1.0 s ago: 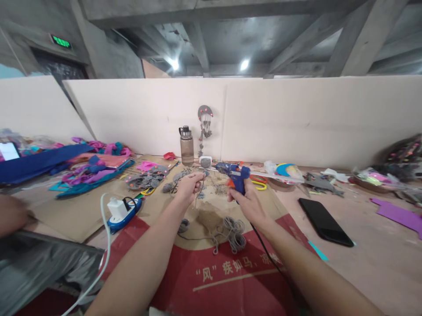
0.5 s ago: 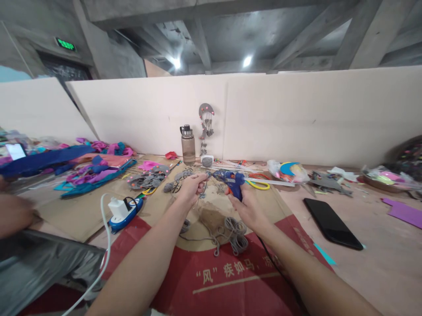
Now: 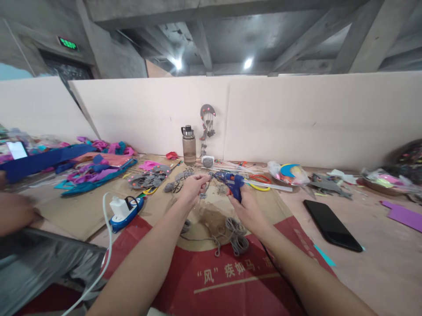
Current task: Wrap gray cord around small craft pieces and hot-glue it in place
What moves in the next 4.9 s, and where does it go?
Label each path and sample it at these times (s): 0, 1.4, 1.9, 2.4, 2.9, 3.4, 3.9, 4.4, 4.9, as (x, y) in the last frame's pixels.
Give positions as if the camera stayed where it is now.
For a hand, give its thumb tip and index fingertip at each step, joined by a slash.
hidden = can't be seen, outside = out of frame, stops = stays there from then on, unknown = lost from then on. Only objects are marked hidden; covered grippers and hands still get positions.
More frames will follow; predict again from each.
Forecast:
blue hot glue gun: (233, 183) (259, 184) (262, 193) (266, 205) stops
small gray cord-wrapped craft piece: (211, 176) (210, 173) (218, 176) (217, 177) (218, 177) (218, 179) (221, 184) (217, 183) (223, 185)
left hand: (213, 176)/(210, 180) (212, 175)/(209, 177) (216, 179)/(215, 180) (216, 178)/(215, 180) (218, 179)/(215, 181) (219, 181)/(218, 183) (220, 185)/(221, 184) (215, 184)/(216, 185) (221, 183)/(222, 189)
right hand: (231, 195)/(229, 190) (254, 194)/(255, 194) (240, 186)/(244, 186) (218, 182)/(223, 180) (221, 179)/(220, 183) (222, 179)/(222, 181) (223, 184)/(223, 186) (221, 184)/(219, 182) (226, 184)/(225, 188)

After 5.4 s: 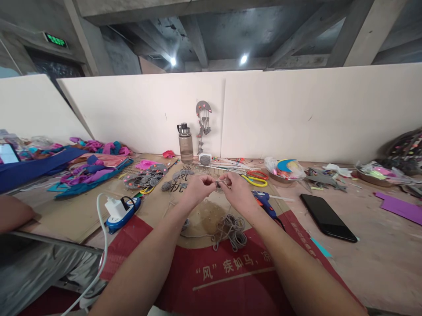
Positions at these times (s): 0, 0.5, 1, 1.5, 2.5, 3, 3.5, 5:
blue hot glue gun: (264, 201) (264, 201) (261, 200) (252, 174) (235, 182) (237, 183) hidden (264, 201)
small gray cord-wrapped craft piece: (218, 183) (209, 171) (210, 172) (209, 173) (212, 174) (212, 175) (212, 174) (216, 175)
left hand: (217, 185)/(216, 187) (209, 172)/(208, 175) (210, 173)/(208, 176) (210, 174)/(207, 176) (214, 175)/(211, 178) (213, 174)/(210, 178) (213, 174)/(210, 176) (217, 175)/(214, 177)
right hand: (222, 183)/(221, 181) (230, 186)/(228, 182) (264, 209)/(265, 211) (247, 189)/(248, 185) (234, 194)/(231, 188) (235, 195)/(233, 187) unknown

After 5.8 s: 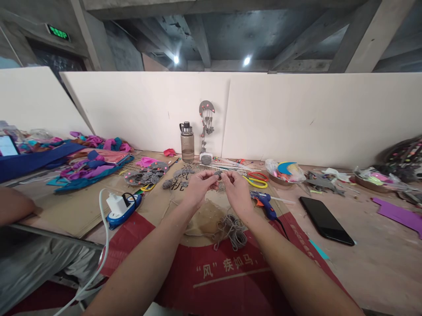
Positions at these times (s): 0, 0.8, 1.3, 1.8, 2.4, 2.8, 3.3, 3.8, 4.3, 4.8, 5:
small gray cord-wrapped craft piece: (219, 175) (218, 176) (219, 178) (218, 179) (222, 180) (220, 181) (221, 184) (221, 184) (222, 184) (212, 177) (205, 172)
left hand: (221, 176)/(218, 177) (220, 175)/(218, 179) (220, 177)/(220, 180) (217, 178)/(217, 180) (223, 178)/(222, 183) (221, 183)/(218, 186) (223, 183)/(219, 186) (222, 183)/(221, 185) (221, 183)/(222, 187) (211, 176)/(210, 178) (206, 171)/(206, 175)
right hand: (223, 174)/(222, 179) (222, 175)/(221, 181) (223, 177)/(222, 181) (222, 178)/(221, 182) (227, 177)/(225, 180) (224, 181)/(222, 185) (224, 183)/(222, 187) (225, 183)/(222, 188) (224, 182)/(222, 189) (221, 186)/(220, 193) (231, 182)/(230, 185)

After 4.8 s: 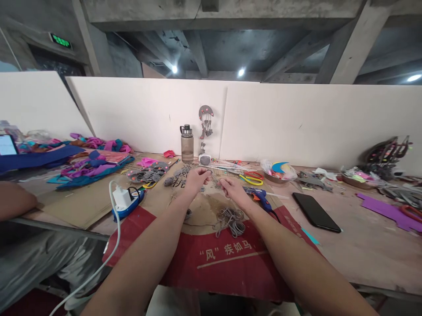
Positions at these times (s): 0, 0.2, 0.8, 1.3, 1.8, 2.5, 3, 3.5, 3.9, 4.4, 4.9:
red and yellow scissors: (250, 178) (250, 178) (250, 178) (250, 178) (245, 179) (236, 182) (235, 186) (233, 191) stops
small gray cord-wrapped craft piece: (212, 173) (205, 168) (200, 164) (210, 170) (211, 169) (205, 168) (204, 164) (206, 165) (207, 165) (207, 166) (203, 167)
left hand: (211, 172)/(210, 175) (207, 167)/(206, 171) (202, 164)/(199, 167) (211, 170)/(209, 173) (213, 169)/(209, 169) (208, 169)/(206, 166) (205, 167)/(207, 163) (206, 167)/(208, 163) (207, 167)/(208, 164) (208, 168)/(209, 165) (204, 167)/(203, 167)
right hand: (220, 180)/(220, 188) (229, 177)/(229, 181) (243, 171)/(239, 172) (254, 170)/(252, 170) (251, 181)/(248, 173) (229, 179)/(223, 175) unknown

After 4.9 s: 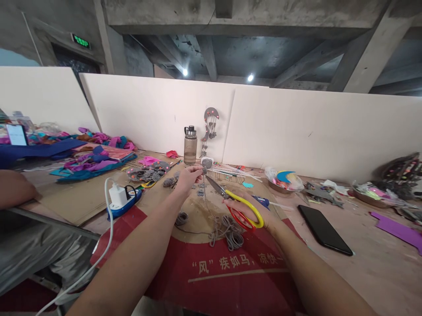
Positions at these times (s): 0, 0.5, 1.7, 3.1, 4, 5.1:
blue hot glue gun: (263, 202) (263, 202) (251, 166) (240, 183) stops
red and yellow scissors: (233, 201) (218, 217) (229, 220) stops
small gray cord-wrapped craft piece: (204, 170) (189, 157) (213, 173) stops
loose gray cord: (228, 232) (235, 240) stops
left hand: (205, 170)/(204, 170) (191, 158)/(189, 158) (213, 174)/(209, 176) stops
right hand: (226, 201)/(228, 210) (227, 221)/(217, 211) (245, 179)/(246, 173) (236, 192)/(235, 183) (237, 193)/(236, 186) (237, 193)/(237, 186)

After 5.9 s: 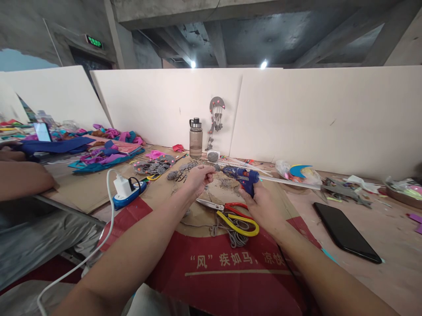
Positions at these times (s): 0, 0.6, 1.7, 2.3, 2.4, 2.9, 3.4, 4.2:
blue hot glue gun: (245, 176) (246, 176) (245, 177) (245, 177) (245, 177) (245, 177) (245, 177) (266, 192)
right hand: (242, 188)/(241, 179) (241, 188)/(241, 179) (241, 188)/(241, 179) (241, 189)/(241, 180) (242, 188)/(241, 179) (242, 189)/(241, 180) (241, 189)/(241, 179) (268, 192)/(271, 190)

